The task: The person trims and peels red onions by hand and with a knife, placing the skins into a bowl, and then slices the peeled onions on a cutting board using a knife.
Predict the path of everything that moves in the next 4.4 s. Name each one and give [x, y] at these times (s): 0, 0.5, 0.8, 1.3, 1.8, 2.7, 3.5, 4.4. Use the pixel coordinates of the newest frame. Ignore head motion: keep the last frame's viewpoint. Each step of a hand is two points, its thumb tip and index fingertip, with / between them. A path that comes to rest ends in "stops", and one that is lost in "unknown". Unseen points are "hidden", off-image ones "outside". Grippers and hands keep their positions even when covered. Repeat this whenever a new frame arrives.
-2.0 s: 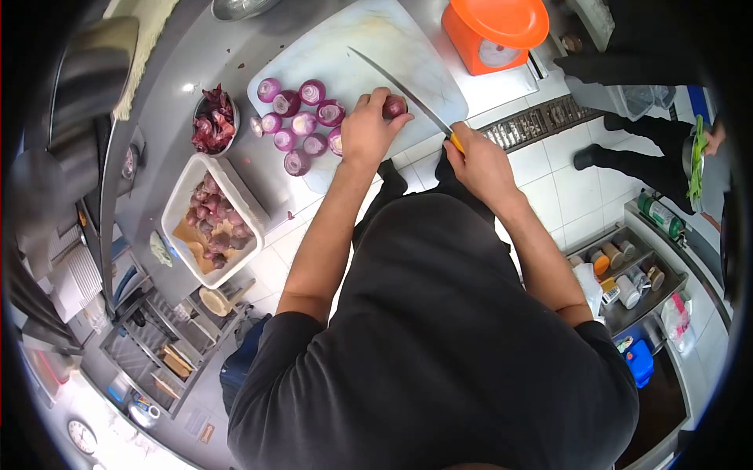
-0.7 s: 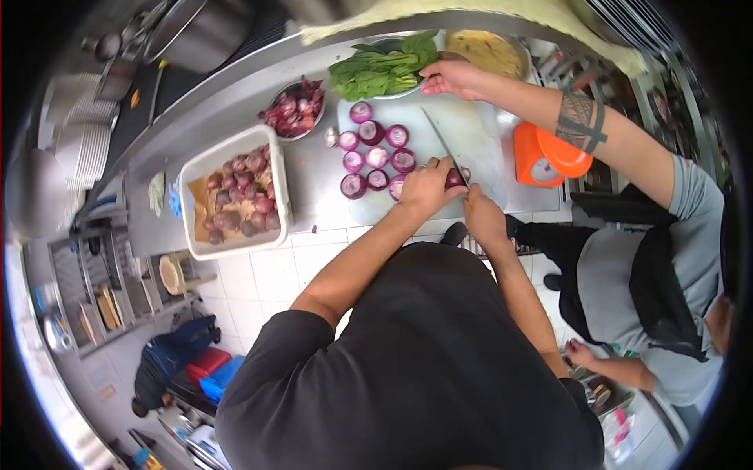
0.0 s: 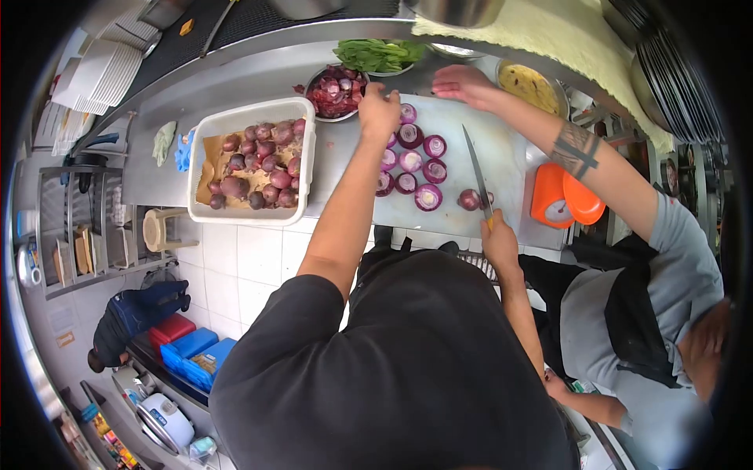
metal bowl of leafy greens: [380, 55] [382, 56] [377, 52] [278, 50] [155, 163] [174, 175] stops
left hand: [395, 93]/[383, 89] [391, 79]/[391, 76] [384, 70]/[381, 65] [293, 68]/[285, 64] [169, 175]/[163, 177] [262, 126]/[253, 123] [478, 212]/[477, 188] [475, 213]/[475, 199]
right hand: [484, 222]/[493, 219] [483, 222]/[494, 219] [483, 222]/[494, 221] [482, 221]/[493, 214] [485, 220]/[497, 216] [483, 221]/[494, 221] [491, 223]/[499, 220] [493, 243]/[497, 240]

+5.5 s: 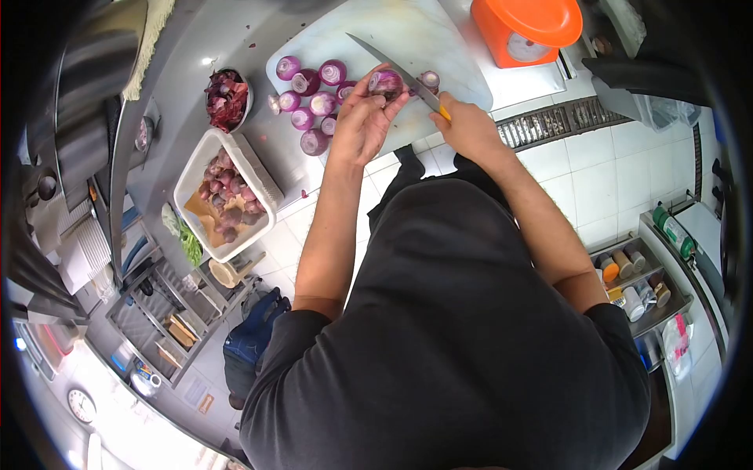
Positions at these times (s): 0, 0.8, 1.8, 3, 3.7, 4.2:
chef's knife with yellow handle: [412, 82] [415, 67] [415, 65] [439, 58] [448, 69] [430, 58]
red onion: [385, 85] [392, 99] [395, 100] [401, 101] [410, 96] [368, 86]
left hand: [380, 96]/[387, 67] [365, 111]/[404, 77] [383, 115]/[395, 69] [374, 91]/[413, 83] [384, 88]/[408, 88] [341, 77]/[359, 88]
right hand: [434, 115]/[444, 106] [404, 120]/[455, 119] [407, 116]/[457, 121] [422, 104]/[439, 100] [433, 125]/[444, 114] [425, 104]/[439, 98]

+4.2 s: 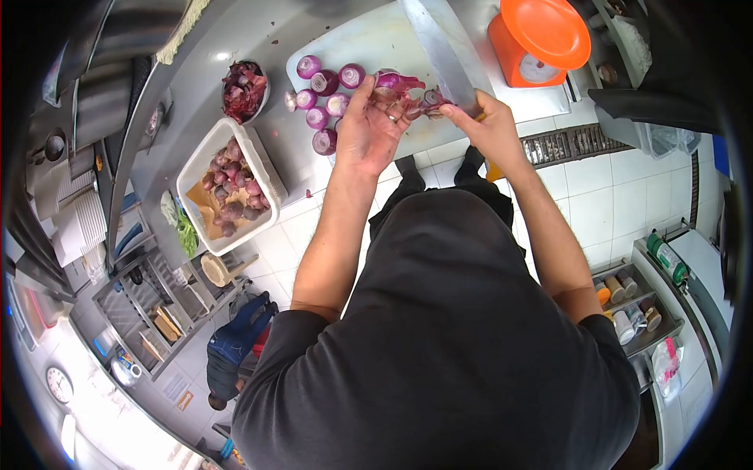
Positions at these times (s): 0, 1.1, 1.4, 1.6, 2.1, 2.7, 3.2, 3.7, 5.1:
chef's knife with yellow handle: [449, 70] [419, 62] [415, 64] [418, 62] [419, 62] [415, 74] [423, 77] [435, 64] [427, 84]
red onion: [389, 89] [403, 93] [403, 96] [405, 96] [410, 99] [403, 105] [408, 103] [415, 96] [419, 122]
left hand: [367, 77]/[383, 89] [388, 80]/[397, 88] [389, 83]/[394, 85] [392, 83]/[395, 83] [400, 84]/[402, 84] [392, 82]/[402, 87] [392, 83]/[406, 86] [389, 86]/[424, 87] [404, 93]/[435, 104]
right hand: [441, 113]/[453, 108] [421, 105]/[463, 108] [420, 107]/[460, 108] [422, 106]/[460, 108] [423, 107]/[456, 107] [425, 116]/[441, 113] [434, 123]/[448, 116] [439, 114]/[469, 111] [441, 133]/[458, 117]

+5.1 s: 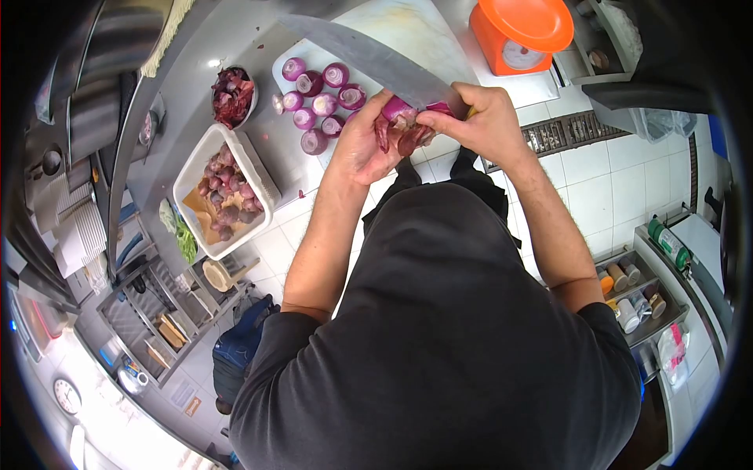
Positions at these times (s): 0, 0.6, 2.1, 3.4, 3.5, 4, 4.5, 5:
chef's knife with yellow handle: [402, 76] [406, 59] [406, 75] [410, 55] [409, 55] [409, 60] [420, 51] [414, 54]
red onion: [398, 114] [400, 102] [395, 103] [400, 93] [400, 94] [399, 92] [398, 87] [400, 94]
left hand: [380, 87]/[412, 96] [380, 81]/[415, 86] [372, 81]/[400, 90] [378, 75]/[407, 77] [377, 76]/[407, 76] [378, 81]/[407, 89] [374, 76]/[399, 82] [378, 80]/[404, 93]
right hand: [419, 123]/[437, 107] [417, 118]/[446, 109] [420, 127]/[440, 117] [417, 110]/[457, 107] [418, 110]/[456, 108] [419, 108]/[454, 107] [420, 109]/[448, 101] [414, 112]/[444, 104]

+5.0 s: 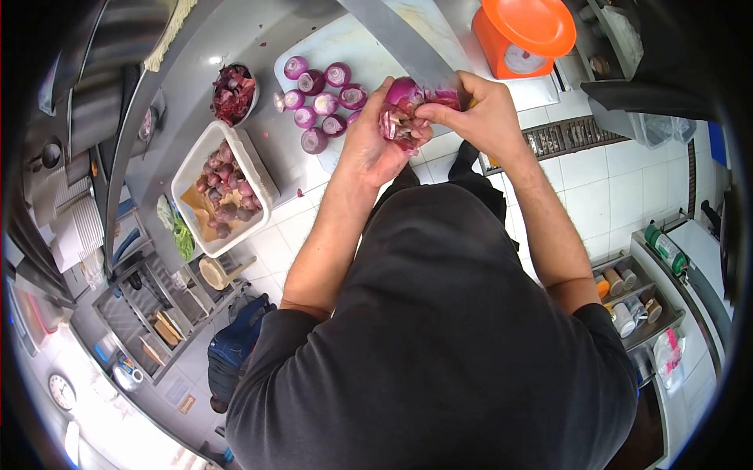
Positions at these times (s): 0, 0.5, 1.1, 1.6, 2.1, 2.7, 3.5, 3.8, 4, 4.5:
chef's knife with yellow handle: [418, 55] [412, 60] [412, 65] [400, 89] [411, 66] [403, 65] [397, 81] [424, 61] [422, 54] [409, 60]
red onion: [402, 95] [402, 95] [401, 97] [397, 110] [399, 97] [403, 103] [399, 110] [402, 91] stops
left hand: [381, 80]/[407, 94] [382, 79]/[409, 92] [382, 80]/[418, 92] [387, 84]/[413, 84] [381, 86]/[409, 95] [390, 94]/[411, 105] [387, 88]/[419, 85] [382, 85]/[411, 86] [387, 77]/[413, 88] [380, 76]/[404, 91]
right hand: [416, 113]/[445, 106] [417, 112]/[466, 109] [418, 113]/[470, 109] [413, 123]/[459, 117] [419, 129]/[472, 111] [416, 117]/[468, 113] [418, 125]/[445, 123] [421, 127]/[455, 115] [417, 120]/[459, 104] [407, 127]/[455, 104]

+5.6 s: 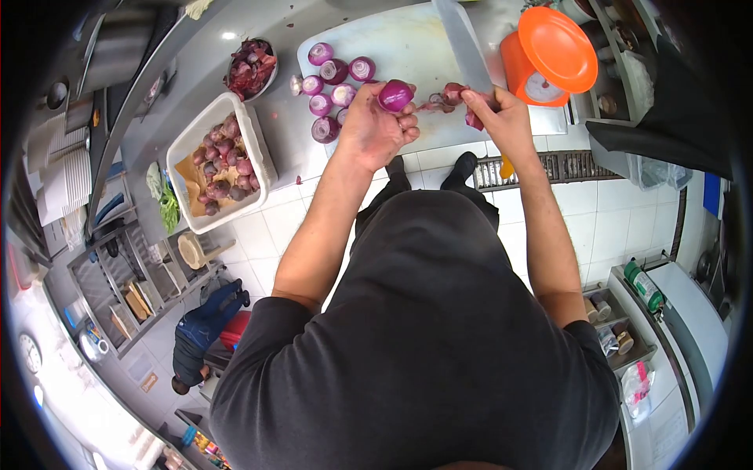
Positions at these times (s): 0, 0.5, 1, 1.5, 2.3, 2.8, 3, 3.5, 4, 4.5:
chef's knife with yellow handle: [468, 61] [466, 61] [443, 75] [439, 78] [443, 77] [439, 77] [442, 73] [462, 69] [461, 91] [391, 77]
red onion: [395, 96] [414, 84] [419, 92] [412, 92] [417, 97] [419, 99] [411, 86] [381, 47] [383, 54] [383, 54]
bunch of onion skins: [445, 100] [445, 100] [445, 100] [445, 100] [445, 100] [445, 100] [445, 100] [445, 100] [452, 81] [320, 70]
left hand: [383, 84]/[409, 93] [404, 70]/[424, 74] [413, 77]/[428, 83] [408, 76]/[423, 84] [408, 82]/[429, 84] [419, 84]/[431, 87] [411, 76]/[414, 75] [400, 56]/[399, 43] [478, 108]/[465, 76] [405, 79]/[412, 66]
right hand: [463, 94]/[473, 107] [456, 90]/[485, 103] [451, 105]/[468, 118] [447, 110]/[470, 121] [445, 108]/[453, 118] [440, 109]/[449, 121] [445, 104]/[453, 119] [471, 105]/[484, 99] [474, 141]/[479, 120] [408, 133]/[409, 107]

